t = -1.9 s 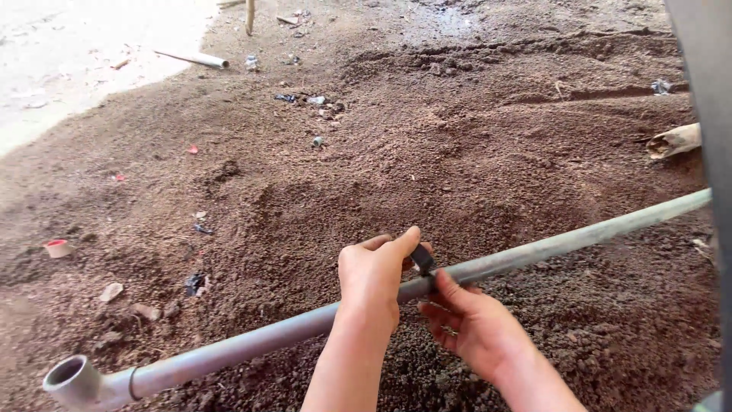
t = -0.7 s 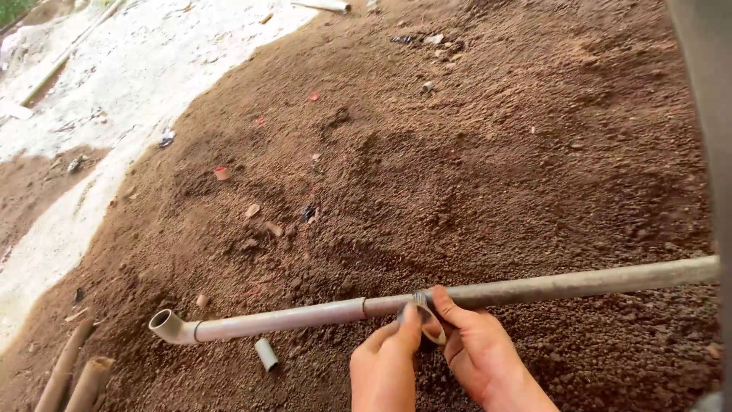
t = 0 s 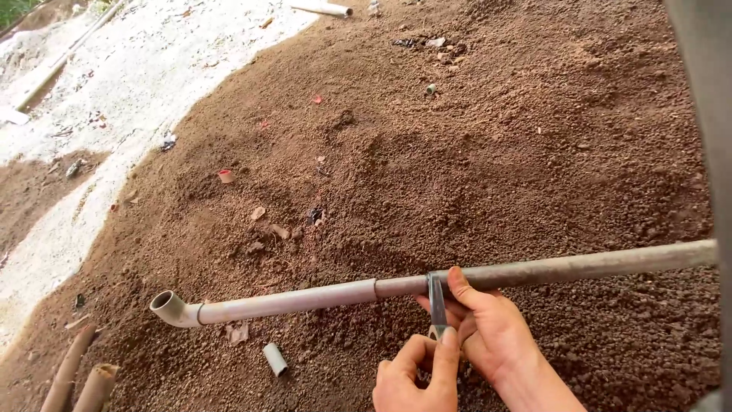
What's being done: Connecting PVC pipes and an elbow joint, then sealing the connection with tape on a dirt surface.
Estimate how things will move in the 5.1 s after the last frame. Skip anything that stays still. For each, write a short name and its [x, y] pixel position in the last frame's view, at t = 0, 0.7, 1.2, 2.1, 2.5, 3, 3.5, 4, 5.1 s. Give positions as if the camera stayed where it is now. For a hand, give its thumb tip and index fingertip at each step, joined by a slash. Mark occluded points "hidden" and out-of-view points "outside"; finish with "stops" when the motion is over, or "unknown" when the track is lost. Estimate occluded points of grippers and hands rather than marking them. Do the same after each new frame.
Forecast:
black tape roll: [440, 341] [419, 307] [427, 275] [443, 302] [434, 281] [421, 259] [423, 252] [436, 312] [450, 334]
long weathered PVC pipe: [551, 270] [576, 265] [610, 273] [648, 288] [642, 286] [629, 283] [622, 275] [578, 279] [595, 276]
left hand: [453, 334]/[449, 368] [433, 318]/[434, 328] [441, 300]/[430, 274] [468, 291]/[432, 308] [449, 277]/[454, 293] [425, 245]/[428, 253] [432, 245]/[431, 245] [417, 290]/[421, 318] [458, 302]/[467, 301]
right hand: [451, 272]/[443, 281] [455, 270]/[449, 276] [452, 281]/[452, 283] [458, 304]/[458, 303] [454, 304]/[447, 307] [456, 293]/[446, 297] [458, 283]/[453, 289] [445, 293]/[446, 288] [455, 276]/[456, 295]

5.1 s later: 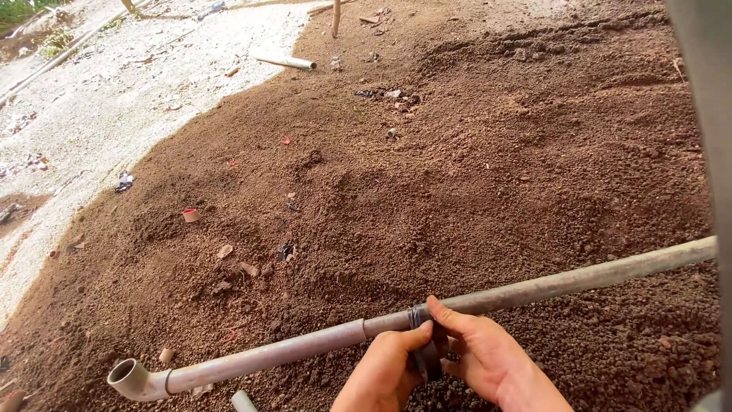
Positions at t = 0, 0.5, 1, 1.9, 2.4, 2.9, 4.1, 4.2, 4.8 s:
black tape roll: [427, 357] [441, 352] [440, 343] [445, 334] [412, 315] [411, 331] [470, 340] [466, 340] [428, 344]
grey PVC pipe with elbow: [242, 363] [242, 363] [242, 363] [242, 363] [279, 342] [295, 337] [397, 311] [398, 317] [372, 301]
long weathered PVC pipe: [547, 287] [539, 280] [538, 274] [566, 259] [572, 263] [572, 264] [664, 264] [659, 265] [613, 254]
left hand: [431, 323]/[439, 323] [432, 314]/[449, 313] [433, 323]/[444, 355] [438, 310]/[461, 347] [396, 285]/[428, 313] [382, 291]/[418, 301] [447, 290]/[473, 309] [448, 290]/[474, 309] [409, 295]/[424, 303]
right hand: [427, 299]/[429, 318] [433, 288]/[432, 313] [434, 284]/[433, 304] [465, 244]/[478, 266] [459, 278]/[457, 283] [466, 278]/[469, 286] [574, 284]/[551, 280] [572, 283]/[555, 281] [512, 269]/[505, 267]

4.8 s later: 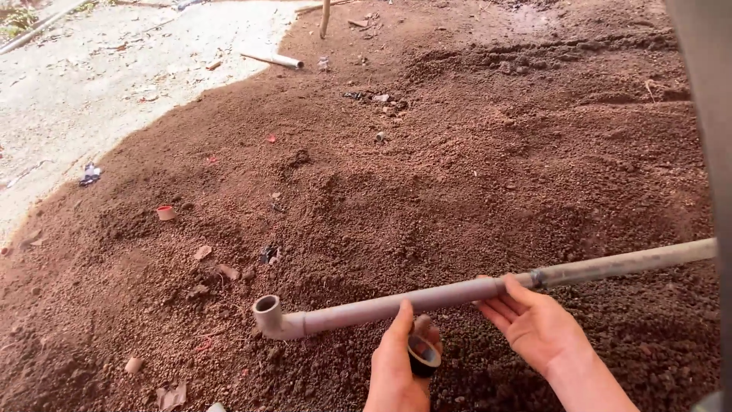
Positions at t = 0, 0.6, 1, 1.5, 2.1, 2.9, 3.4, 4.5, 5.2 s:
black tape roll: [422, 355] [363, 329] [402, 341] [381, 327] [378, 324] [376, 333] [394, 308] [404, 302] [417, 354]
grey PVC pipe with elbow: [368, 310] [310, 299] [289, 323] [268, 323] [265, 342] [278, 332] [290, 357] [292, 341] [296, 329]
long weathered PVC pipe: [606, 265] [582, 263] [574, 271] [558, 265] [552, 267] [565, 273] [558, 293] [572, 281] [549, 281]
left hand: [403, 303]/[418, 312] [346, 286]/[351, 300] [387, 297]/[400, 324] [371, 295]/[371, 301] [360, 304]/[366, 306] [382, 308]/[382, 318] [399, 318]/[397, 311] [422, 301]/[419, 287] [376, 295]/[410, 314]
right hand: [506, 278]/[499, 276] [454, 276]/[452, 279] [431, 288]/[422, 292] [423, 281]/[411, 286] [418, 284]/[414, 286] [419, 292]/[414, 296] [429, 311]/[422, 315] [434, 302]/[429, 301] [427, 294]/[426, 301]

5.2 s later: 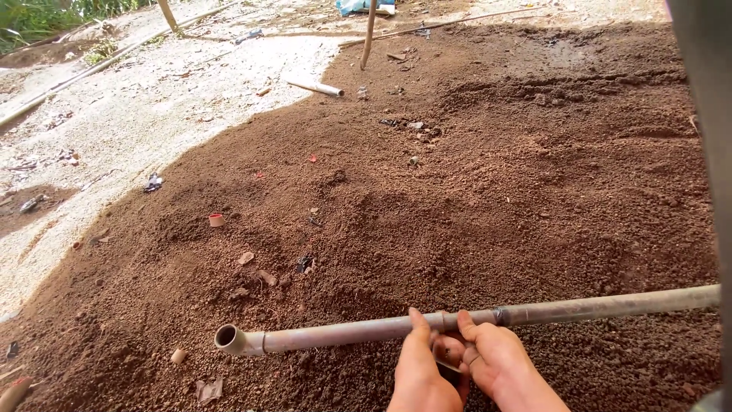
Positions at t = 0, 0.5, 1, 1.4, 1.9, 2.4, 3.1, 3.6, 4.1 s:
black tape roll: [447, 368] [410, 348] [408, 345] [411, 345] [412, 348] [415, 356] [424, 299] [451, 337] [459, 351]
long weathered PVC pipe: [583, 308] [598, 300] [604, 301] [606, 300] [613, 302] [609, 304] [600, 298] [613, 301] [649, 302]
left hand: [409, 308]/[442, 328] [395, 306]/[399, 335] [395, 311]/[399, 320] [395, 311]/[399, 321] [396, 316]/[400, 325] [395, 318]/[403, 331] [408, 286]/[436, 293] [445, 310]/[453, 303] [450, 323]/[450, 292]

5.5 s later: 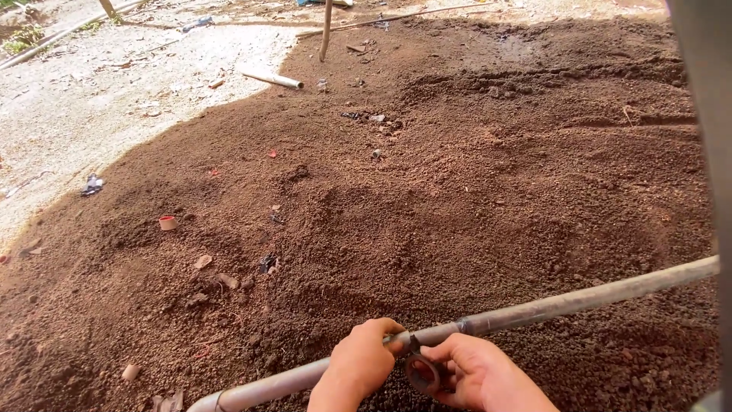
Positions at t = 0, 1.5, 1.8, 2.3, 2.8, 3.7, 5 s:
black tape roll: [422, 372] [419, 358] [418, 352] [422, 354] [419, 360] [416, 337] [407, 294]
grey PVC pipe with elbow: [286, 381] [297, 360] [296, 352] [290, 358] [287, 371] [283, 348] [283, 348]
long weathered PVC pipe: [566, 302] [566, 302] [566, 302] [566, 302] [566, 302] [566, 302] [549, 290]
left hand: [396, 341]/[405, 340] [420, 321]/[410, 334] [419, 312]/[406, 322] [422, 314]/[405, 321] [424, 322]/[386, 317] [390, 295]/[389, 313] [404, 269]/[379, 262]
right hand: [426, 361]/[418, 346] [422, 337]/[433, 341] [424, 337]/[412, 335] [422, 348]/[408, 348] [421, 354]/[409, 358] [426, 324]/[420, 316] [430, 328]/[425, 322]

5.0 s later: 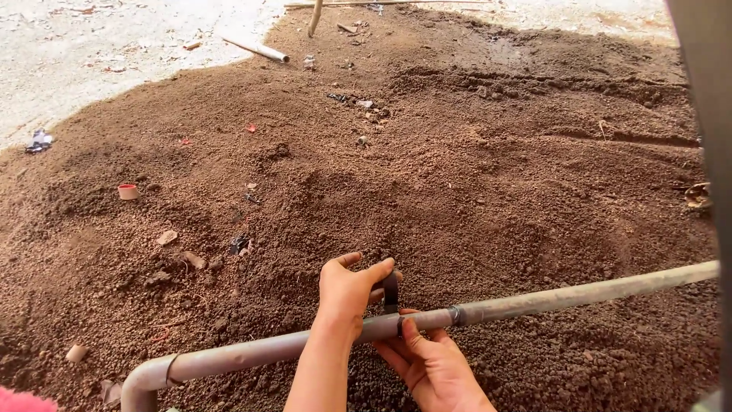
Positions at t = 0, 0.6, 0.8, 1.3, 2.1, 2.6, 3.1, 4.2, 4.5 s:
black tape roll: [390, 286] [401, 276] [404, 279] [395, 276] [390, 316] [396, 335] [405, 334] [401, 308] [397, 310]
long weathered PVC pipe: [563, 295] [574, 298] [559, 299] [564, 291] [530, 289] [532, 288] [545, 289] [567, 282] [580, 283]
left hand: [390, 261]/[363, 252] [400, 252]/[368, 250] [398, 256]/[378, 253] [386, 256]/[363, 256] [399, 307]/[372, 325] [413, 336]/[383, 344] [418, 339]/[392, 349] [416, 309]/[381, 294] [412, 311]/[393, 295]
right hand: [409, 321]/[404, 315] [407, 314]/[406, 311] [404, 308]/[399, 300] [409, 316]/[402, 307] [400, 302]/[399, 307] [403, 296]/[397, 313] [405, 298]/[391, 312] [416, 273]/[412, 279] [410, 281]/[413, 288]

